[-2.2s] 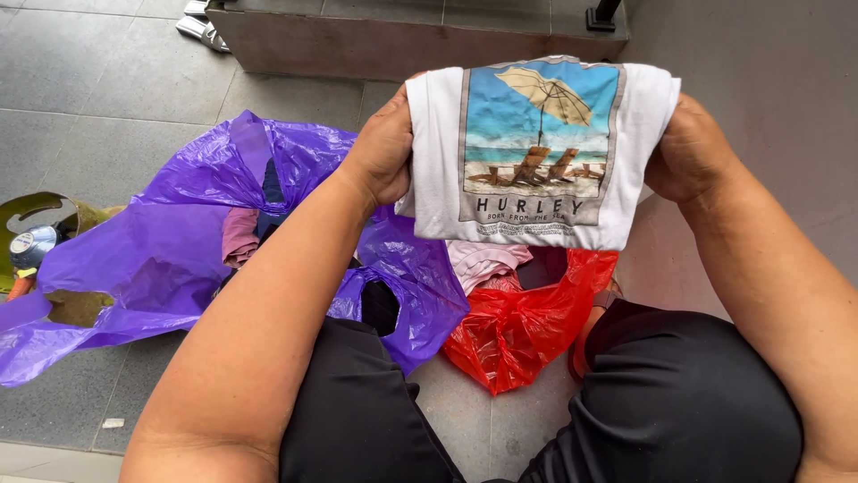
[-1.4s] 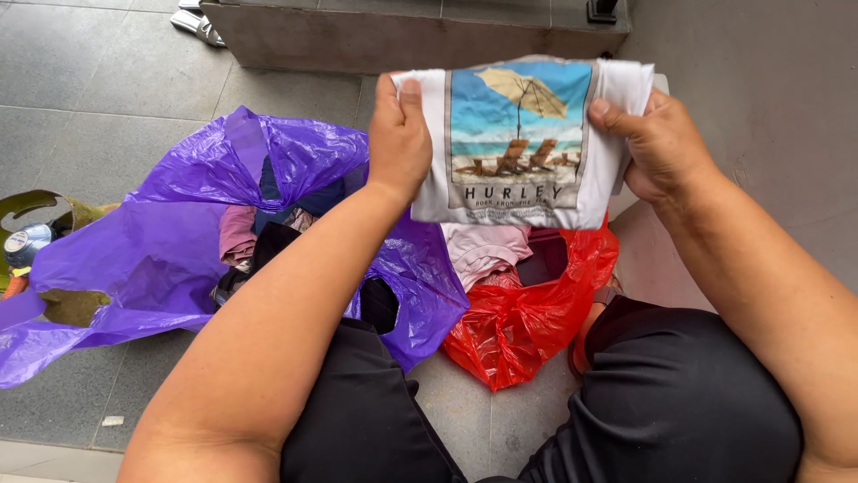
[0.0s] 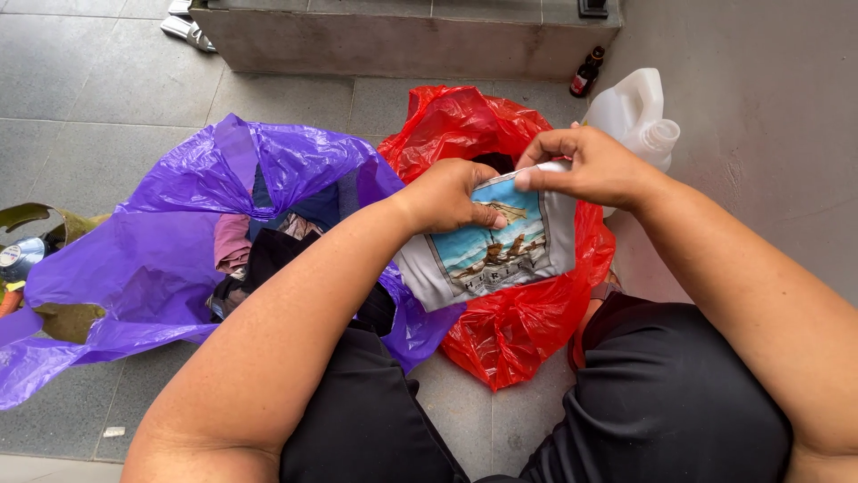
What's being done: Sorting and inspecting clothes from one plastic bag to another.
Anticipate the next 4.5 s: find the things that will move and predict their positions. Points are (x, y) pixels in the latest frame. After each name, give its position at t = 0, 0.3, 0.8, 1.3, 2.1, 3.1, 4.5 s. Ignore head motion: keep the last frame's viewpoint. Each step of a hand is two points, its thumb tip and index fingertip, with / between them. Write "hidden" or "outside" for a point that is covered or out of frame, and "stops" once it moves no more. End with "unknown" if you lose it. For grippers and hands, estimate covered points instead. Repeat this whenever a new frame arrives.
white Hurley beach-print T-shirt: (493, 241) (495, 242) (520, 209) (524, 241) (496, 194) (497, 145) (457, 189)
left hand: (504, 228)/(502, 198) (497, 225)/(506, 194) (460, 245)/(472, 216) (486, 225)/(493, 200) (480, 181)/(489, 174) (450, 122)/(480, 129) (441, 178)/(455, 169)
right hand: (521, 190)/(526, 174) (526, 189)/(532, 181) (551, 166)/(555, 153) (523, 202)/(519, 157) (541, 145)/(544, 86) (570, 89)/(532, 92) (525, 104)/(515, 86)

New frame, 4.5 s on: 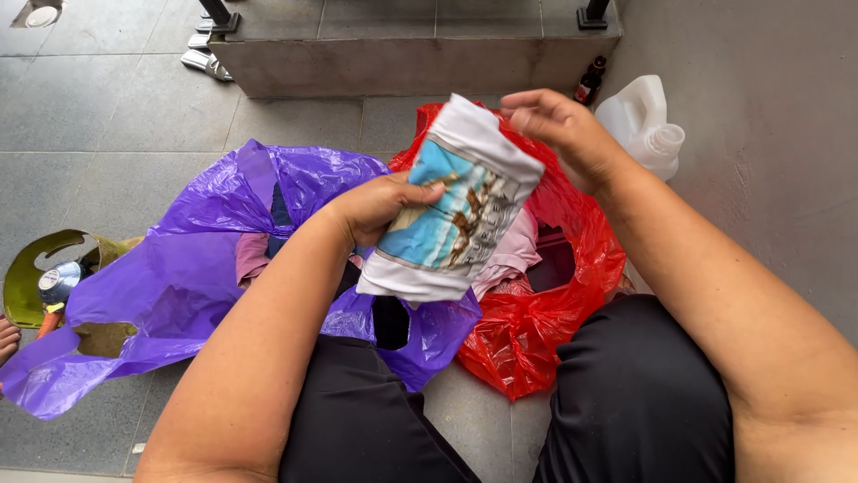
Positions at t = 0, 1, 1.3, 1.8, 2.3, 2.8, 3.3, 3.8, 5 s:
white Hurley beach-print T-shirt: (453, 204) (465, 155) (455, 152) (474, 153) (429, 192) (458, 241) (443, 280) (410, 295) (270, 272)
purple plastic bag: (261, 266) (261, 266) (261, 266) (261, 266) (261, 266) (261, 266) (261, 266) (261, 266) (291, 298)
left hand: (437, 194)/(451, 185) (392, 134)/(423, 127) (395, 133)/(423, 129) (432, 170)/(389, 118) (402, 216)/(385, 124) (412, 263)/(408, 219) (396, 250)/(414, 233) (372, 263)/(375, 241) (390, 457)/(395, 406)
right hand: (511, 122)/(503, 105) (574, 92)/(484, 129) (527, 136)/(505, 133) (516, 146)/(521, 125) (480, 192)/(489, 105) (466, 230)/(468, 210) (461, 294)/(442, 246) (449, 279)/(424, 257) (312, 266)/(298, 243)

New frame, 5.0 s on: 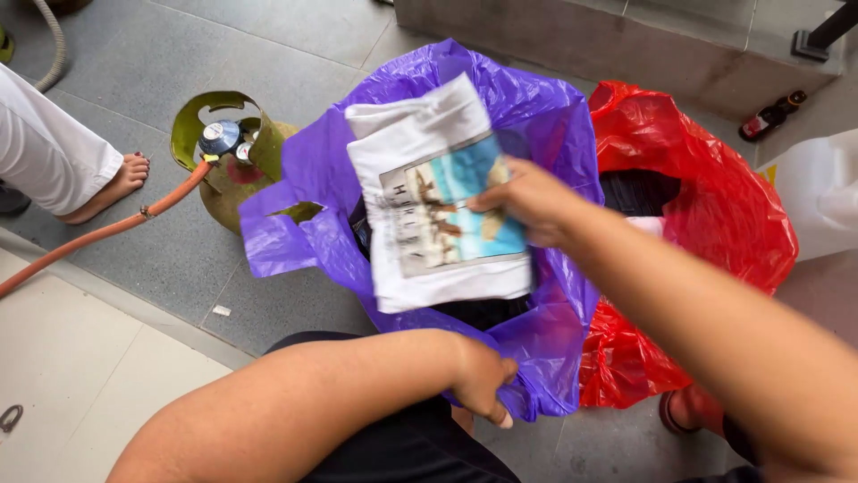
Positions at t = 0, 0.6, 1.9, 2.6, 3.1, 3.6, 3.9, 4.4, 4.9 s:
white Hurley beach-print T-shirt: (442, 201) (487, 185) (505, 183) (546, 167) stops
white New Balance T-shirt: (645, 228) (645, 228) (645, 228) (645, 228) (645, 228) (645, 228) (645, 228) (686, 168) (665, 200)
purple plastic bag: (436, 235) (448, 222) (439, 203) (474, 187) (435, 198) (433, 196) (454, 179) stops
left hand: (501, 425)/(500, 377) (476, 412)/(485, 378) (517, 234)/(522, 209) (619, 145)/(624, 107) (603, 219)/(618, 198) (577, 266)/(582, 262) (595, 265)/(601, 262) (592, 266)/(597, 262) (585, 270)/(591, 261)
right hand: (480, 210)/(468, 182) (514, 195)/(528, 178) (604, 188)/(605, 190) (649, 160)/(643, 168) (665, 242)/(665, 238) (674, 310)/(672, 304) (630, 290)/(639, 287) (626, 268)/(634, 264) (631, 267)/(643, 266)

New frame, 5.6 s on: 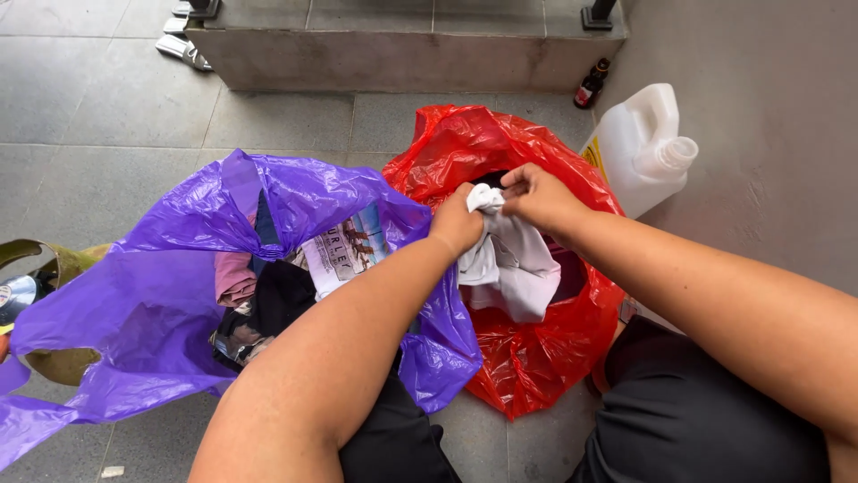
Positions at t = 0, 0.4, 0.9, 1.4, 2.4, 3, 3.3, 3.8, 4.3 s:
white New Balance T-shirt: (507, 255) (512, 250) (536, 213) (532, 196) (552, 197) (523, 225) (532, 232) (532, 233) (529, 239)
left hand: (478, 214)/(485, 198) (528, 205)/(508, 170) (486, 157)/(475, 129) (503, 165)/(498, 145) (535, 178)/(522, 121) (499, 225)/(503, 202) (534, 253)/(531, 211) (526, 244)/(511, 177) (510, 235)/(537, 224)
right hand: (503, 214)/(501, 186) (518, 198)/(516, 183) (585, 141)/(581, 125) (598, 159)/(574, 128) (589, 151)/(600, 117) (574, 188)/(565, 170) (596, 159)/(572, 148) (590, 140)/(583, 133) (572, 137)/(579, 124)

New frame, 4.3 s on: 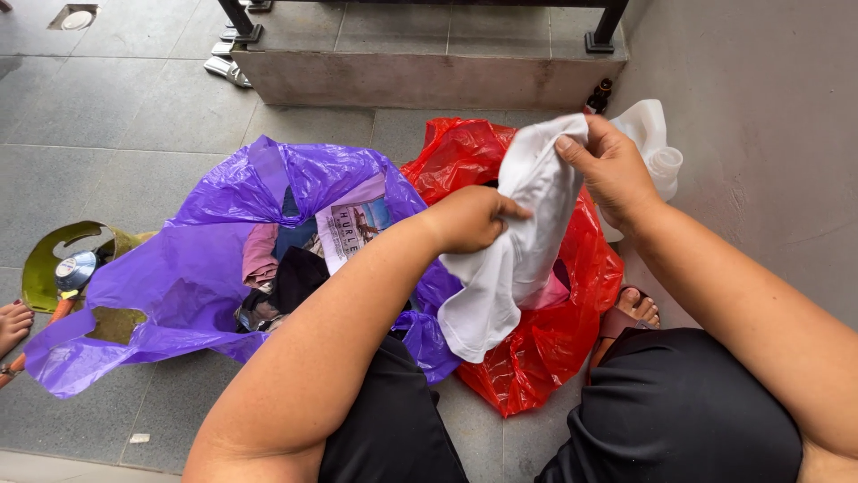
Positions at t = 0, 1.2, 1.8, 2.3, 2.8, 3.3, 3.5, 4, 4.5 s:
white New Balance T-shirt: (520, 235) (467, 158) (452, 184) (465, 177) (459, 183) (490, 211) (493, 211) (498, 200) (508, 215)
left hand: (500, 228)/(526, 219) (451, 118)/(428, 71) (456, 151)/(431, 102) (457, 139)/(418, 102) (434, 142)/(406, 101) (434, 225)/(493, 174) (460, 226)/(509, 170) (472, 216)/(521, 157) (446, 214)/(520, 163)
right hand: (555, 140)/(562, 130) (562, 181)/(548, 174) (488, 206)/(501, 172) (518, 215)/(510, 167) (521, 202)/(508, 198) (520, 197)/(512, 188) (508, 199)/(511, 186) (505, 193)/(552, 129) (542, 236)/(519, 182)

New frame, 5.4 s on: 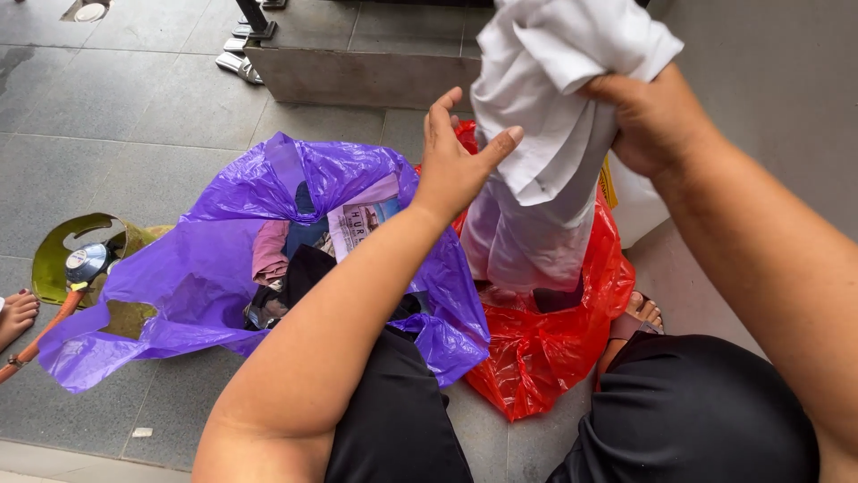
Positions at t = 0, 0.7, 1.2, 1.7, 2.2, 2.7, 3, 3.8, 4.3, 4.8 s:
white New Balance T-shirt: (550, 121) (581, 129) (518, 158) (512, 159) (514, 179) (529, 192) (542, 175) (532, 189) (538, 192) (524, 205)
left hand: (514, 140)/(458, 92) (578, 198)/(533, 135) (509, 146)/(521, 143) (486, 176)/(495, 168) (441, 147)/(478, 115) (471, 130)/(493, 134) (503, 166)/(498, 141) (482, 142)/(508, 148) (482, 150)/(497, 154) (485, 163)/(505, 168)
right hand: (580, 90)/(572, 41) (607, 93)/(619, 60) (572, 131)/(591, 73) (596, 124)/(591, 129) (578, 176)/(556, 166) (578, 146)/(576, 133) (581, 151)/(584, 121) (598, 163)/(577, 133) (633, 114)/(639, 113) (574, 188)/(574, 133)

